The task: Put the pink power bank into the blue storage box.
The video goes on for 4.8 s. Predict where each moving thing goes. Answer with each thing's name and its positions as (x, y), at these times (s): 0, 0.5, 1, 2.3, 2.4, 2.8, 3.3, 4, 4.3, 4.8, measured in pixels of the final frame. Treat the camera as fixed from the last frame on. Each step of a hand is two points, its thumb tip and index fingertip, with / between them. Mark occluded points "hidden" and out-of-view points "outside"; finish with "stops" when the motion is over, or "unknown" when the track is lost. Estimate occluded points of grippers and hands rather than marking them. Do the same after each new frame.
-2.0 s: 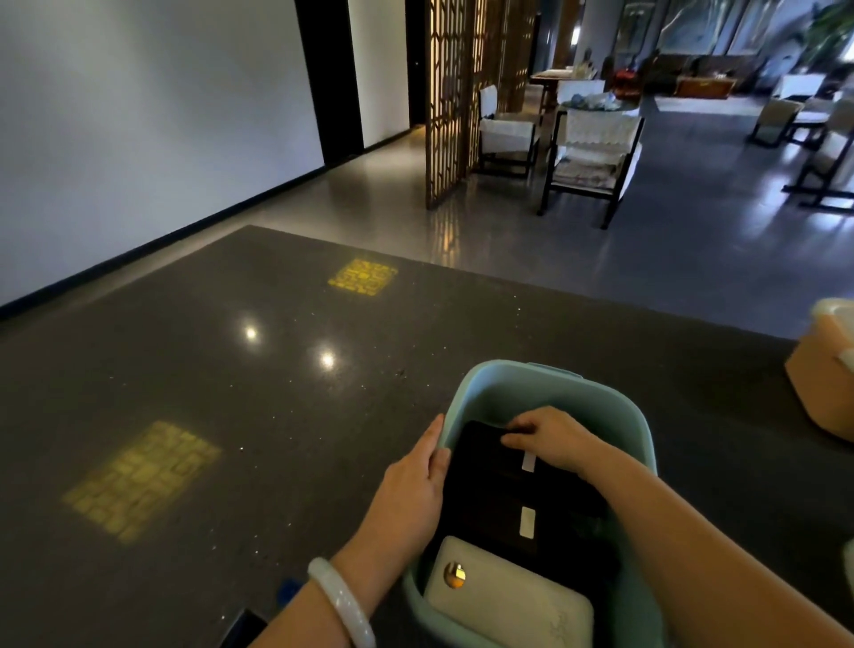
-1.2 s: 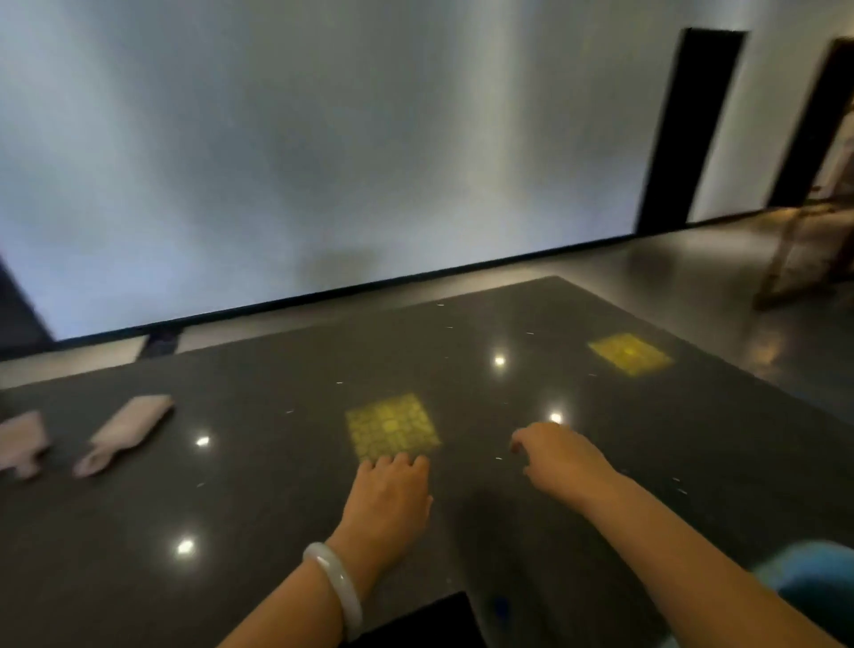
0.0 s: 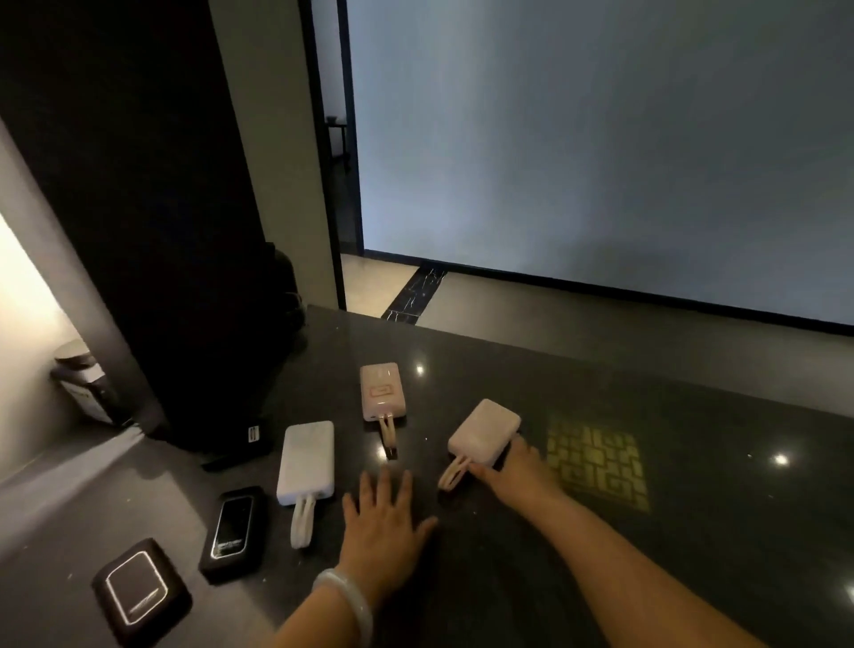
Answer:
plain pink power bank: (484, 432) (487, 431) (497, 463) outside outside hidden hidden hidden hidden hidden
pink power bank with red label: (382, 390) (382, 390) (381, 386) outside outside hidden hidden hidden hidden hidden
left hand: (438, 516)/(411, 466) (440, 516)/(409, 467) (420, 397)/(387, 364) outside outside unknown
right hand: (468, 464)/(506, 437) (453, 441)/(500, 410) (476, 493)/(503, 431) outside outside unknown

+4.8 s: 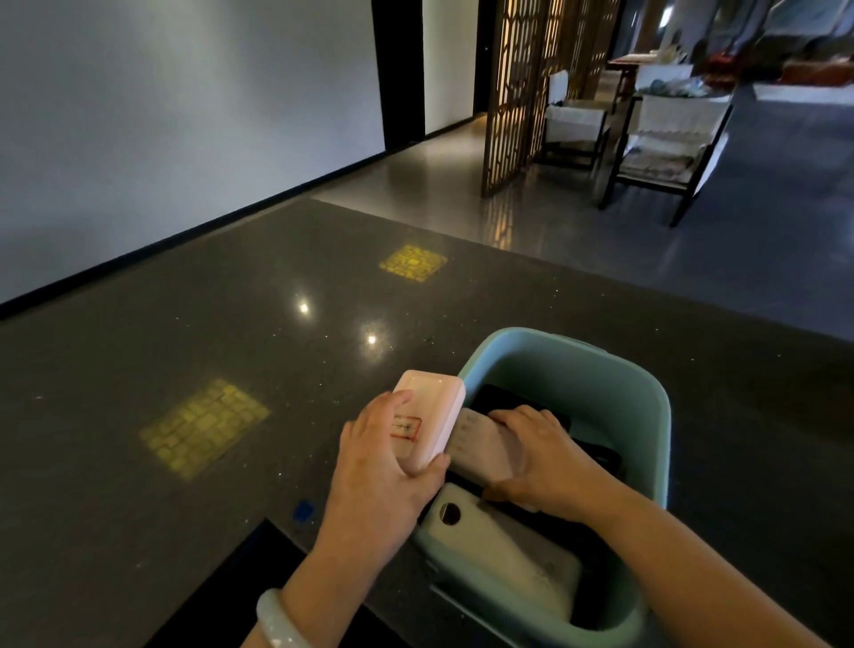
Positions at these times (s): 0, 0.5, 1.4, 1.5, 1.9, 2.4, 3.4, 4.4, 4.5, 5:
pink power bank with red label: (423, 421) (429, 413) (497, 373) (504, 365) (526, 380) (520, 403) (518, 406) hidden hidden hidden
left hand: (447, 460)/(415, 387) (465, 454)/(414, 372) (480, 369)/(465, 347) (490, 367)/(472, 341) (447, 407)/(455, 400) (450, 408)/(452, 399) (448, 409)/(450, 402) (272, 418)/(266, 394) (184, 444)/(176, 417) outside
right hand: (473, 493)/(484, 405) (470, 414)/(476, 384) (470, 429)/(508, 338) (483, 402)/(519, 329) (519, 408)/(521, 352) (517, 387)/(515, 375) (514, 390)/(507, 376) (345, 370)/(323, 348) (282, 388)/(255, 371) outside

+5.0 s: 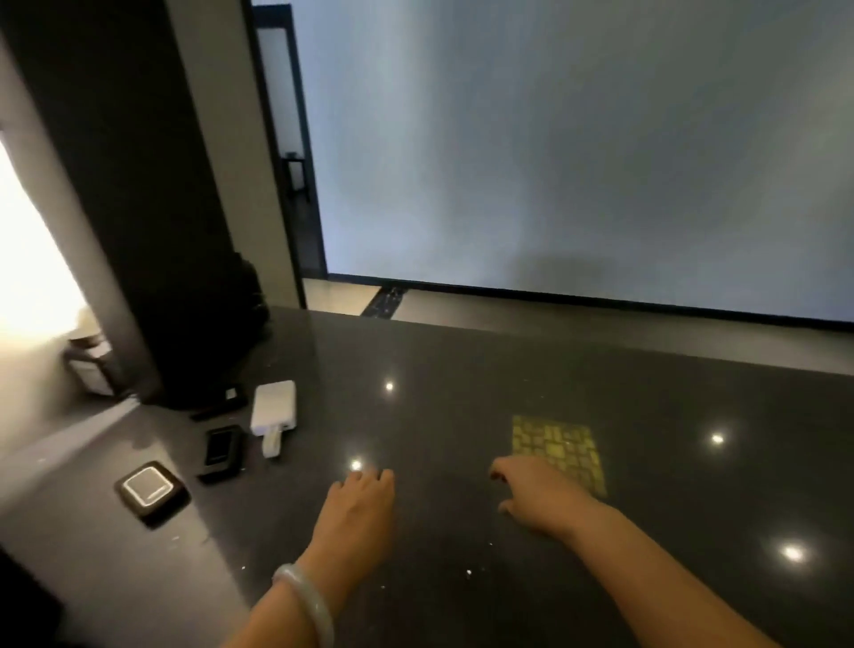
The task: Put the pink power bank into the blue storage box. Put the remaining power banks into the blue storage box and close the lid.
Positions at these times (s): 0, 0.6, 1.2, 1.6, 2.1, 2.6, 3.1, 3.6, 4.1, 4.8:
white power bank with cable loop: (274, 406) (266, 388) (279, 400) (324, 447) (325, 464) (325, 462) (394, 460) (797, 538) hidden hidden
small black power bank: (222, 450) (222, 450) (222, 450) (222, 450) (222, 450) (217, 443) (300, 447) (657, 502) outside outside
left hand: (398, 505)/(398, 474) (308, 415)/(276, 390) (307, 417)/(283, 393) (360, 472)/(318, 435) (328, 503)/(285, 456) (255, 442)/(207, 426) (311, 455)/(295, 424) (671, 526)/(668, 465) outside unknown
right hand: (498, 500)/(487, 468) (363, 434)/(374, 418) (351, 427)/(360, 410) (353, 452)/(362, 437) (301, 478)/(363, 447) (307, 488)/(357, 437) (384, 484)/(415, 432) (752, 568)/(804, 492) unknown

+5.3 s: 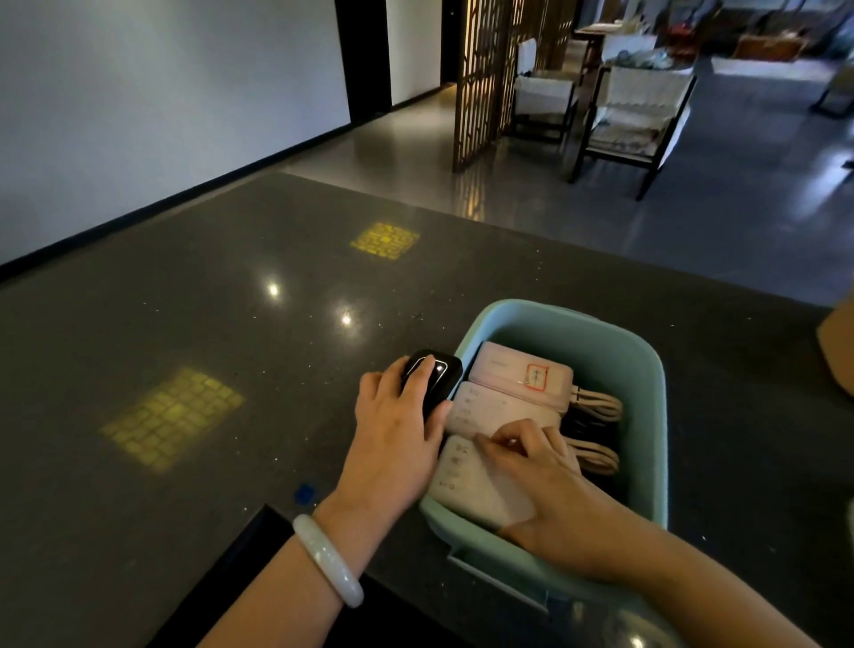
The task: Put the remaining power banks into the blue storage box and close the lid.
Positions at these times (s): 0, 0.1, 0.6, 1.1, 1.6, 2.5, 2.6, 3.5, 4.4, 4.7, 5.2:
small black power bank: (430, 381) (430, 380) (429, 382) (435, 382) (496, 385) (520, 336) stops
left hand: (447, 402)/(431, 348) (446, 401)/(431, 349) (445, 405)/(431, 350) (453, 407)/(438, 350) (525, 420)/(496, 335) (462, 377)/(460, 336) (463, 376)/(459, 336) (452, 371)/(447, 338) outside unknown
right hand: (477, 520)/(468, 421) (475, 520)/(464, 428) (482, 518)/(511, 392) (479, 508)/(509, 397) (518, 369)/(499, 376) (530, 338)/(525, 327) (529, 340)/(525, 329) (530, 318)/(525, 308) outside outside outside

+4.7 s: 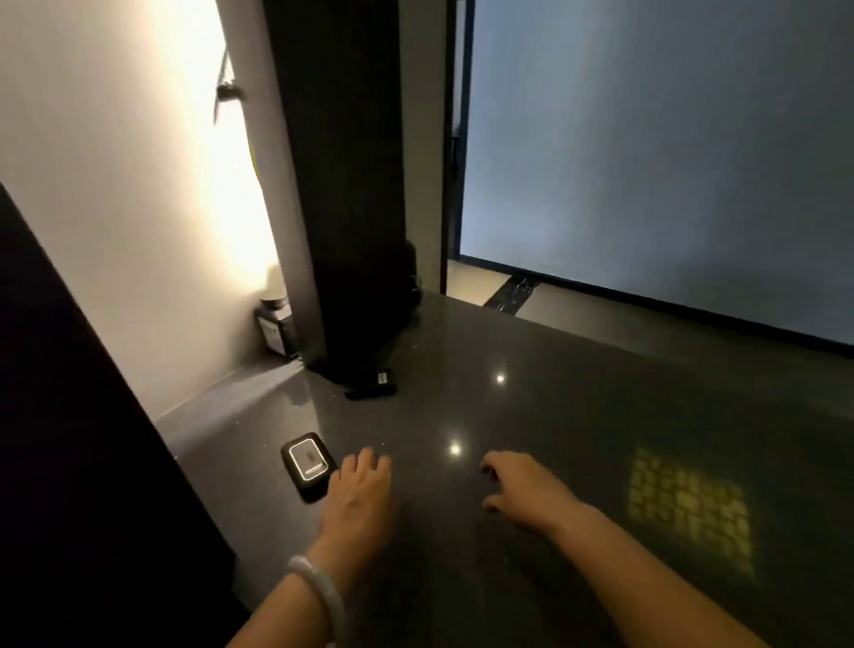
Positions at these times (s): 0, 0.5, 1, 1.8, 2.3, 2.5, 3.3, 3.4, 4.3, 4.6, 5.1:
small black power bank: (310, 465) (323, 444) (346, 434) (353, 437) (722, 582) outside hidden hidden hidden hidden hidden
small black power bank with white sticker: (371, 383) (371, 383) (368, 383) (469, 435) outside outside hidden hidden hidden hidden hidden
left hand: (402, 492)/(391, 451) (355, 444)/(299, 425) (363, 437)/(328, 411) (369, 443)/(338, 414) (735, 622)/(703, 531) outside unknown
right hand: (479, 501)/(479, 465) (416, 462)/(420, 434) (376, 399)/(387, 360) (462, 453)/(479, 417) outside outside unknown

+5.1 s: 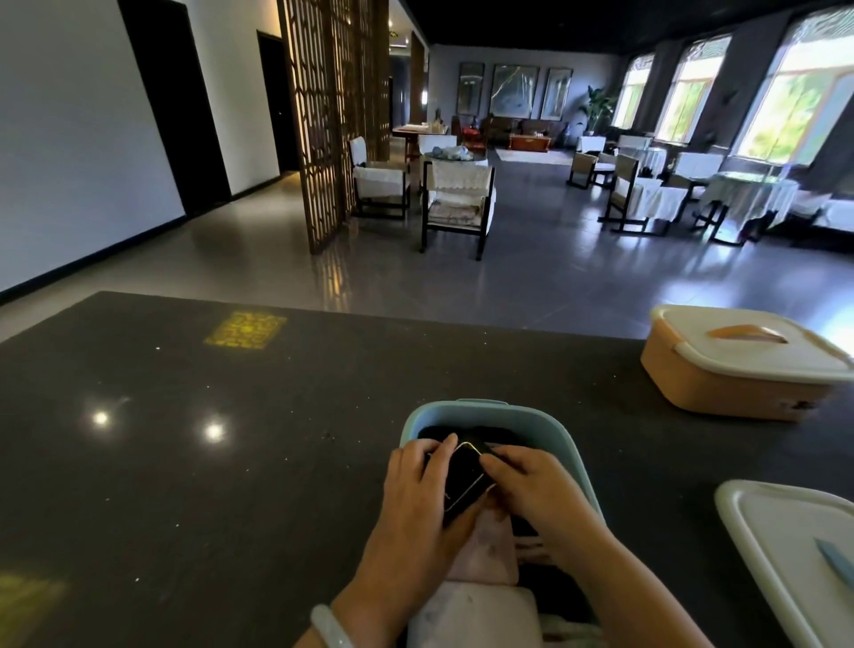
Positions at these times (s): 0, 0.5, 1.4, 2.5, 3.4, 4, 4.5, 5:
small black power bank: (464, 477) (546, 430) (537, 454) (538, 452) (538, 455) (538, 455) hidden hidden
white box lid with blue handle: (811, 564) (811, 564) (811, 564) (811, 564) (811, 564) (811, 564) outside outside
left hand: (493, 501)/(465, 427) (459, 500)/(434, 429) (461, 503)/(444, 454) (458, 502)/(445, 456) (520, 475)/(520, 443) (811, 581)/(784, 530) (838, 627)/(761, 567) (823, 575)/(742, 519)
right hand: (480, 458)/(471, 469) (566, 417)/(567, 412) (534, 451)/(547, 436) (535, 450)/(538, 426) (645, 463)/(632, 425) outside outside outside

